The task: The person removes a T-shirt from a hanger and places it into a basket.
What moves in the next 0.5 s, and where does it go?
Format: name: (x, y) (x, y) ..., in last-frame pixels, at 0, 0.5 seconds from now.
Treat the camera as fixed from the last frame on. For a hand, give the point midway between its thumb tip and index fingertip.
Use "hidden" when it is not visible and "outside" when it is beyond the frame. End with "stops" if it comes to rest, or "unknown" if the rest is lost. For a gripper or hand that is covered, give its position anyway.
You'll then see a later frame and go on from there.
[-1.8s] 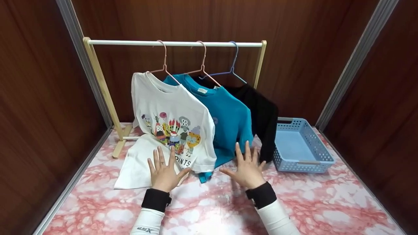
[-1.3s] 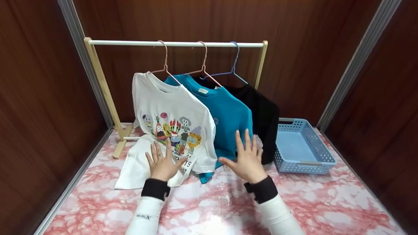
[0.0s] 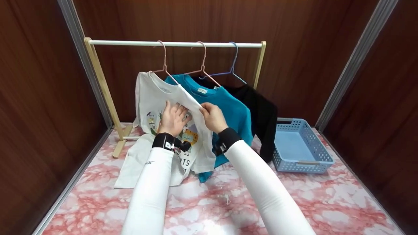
white printed T-shirt: (175, 131) (166, 118)
pink wire hanger: (165, 71) (162, 62)
right hand: (203, 105) (216, 95)

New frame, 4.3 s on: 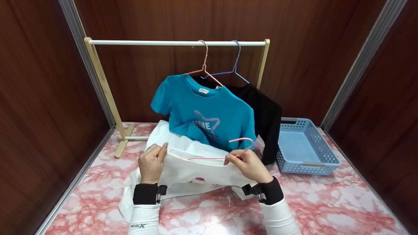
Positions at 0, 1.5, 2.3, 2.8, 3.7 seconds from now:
white printed T-shirt: (188, 170) (183, 169) (179, 169) stops
pink wire hanger: (229, 159) (267, 133) (260, 143) (254, 146) (213, 125)
left hand: (166, 150) (172, 158) (204, 149) (215, 166) (178, 155)
right hand: (229, 158) (277, 138) (264, 150) (252, 153) (222, 148)

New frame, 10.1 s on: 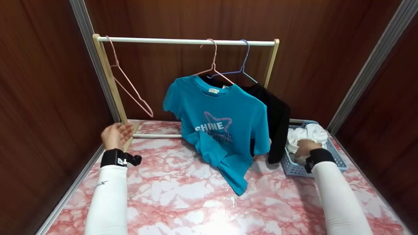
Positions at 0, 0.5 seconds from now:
left hand: (124, 121) (154, 132)

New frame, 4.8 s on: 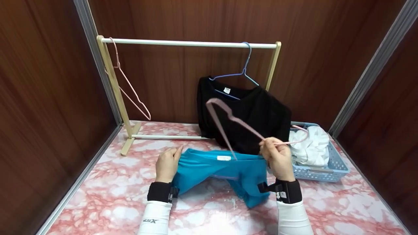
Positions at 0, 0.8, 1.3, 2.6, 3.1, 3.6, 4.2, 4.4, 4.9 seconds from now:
teal T-shirt: (216, 167) (215, 175) (211, 176) (211, 176) (209, 175) (211, 169) (205, 174) (205, 176) (205, 179)
pink wire hanger: (248, 136) (283, 133) (268, 145) (224, 136) (190, 120) (170, 115) (160, 101) (156, 92) (144, 76)
left hand: (182, 152) (189, 157) (218, 154) (191, 156) (170, 146) (166, 143) (166, 125) (164, 115) (155, 96)
right hand: (266, 140) (295, 144) (268, 151) (227, 156) (235, 179) (243, 150) (215, 145) (210, 154) (209, 164)

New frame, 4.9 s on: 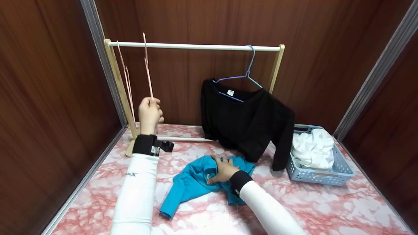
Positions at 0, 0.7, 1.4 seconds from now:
pink wire hanger: (149, 78) (140, 80) hidden
left hand: (159, 98) (150, 94) unknown

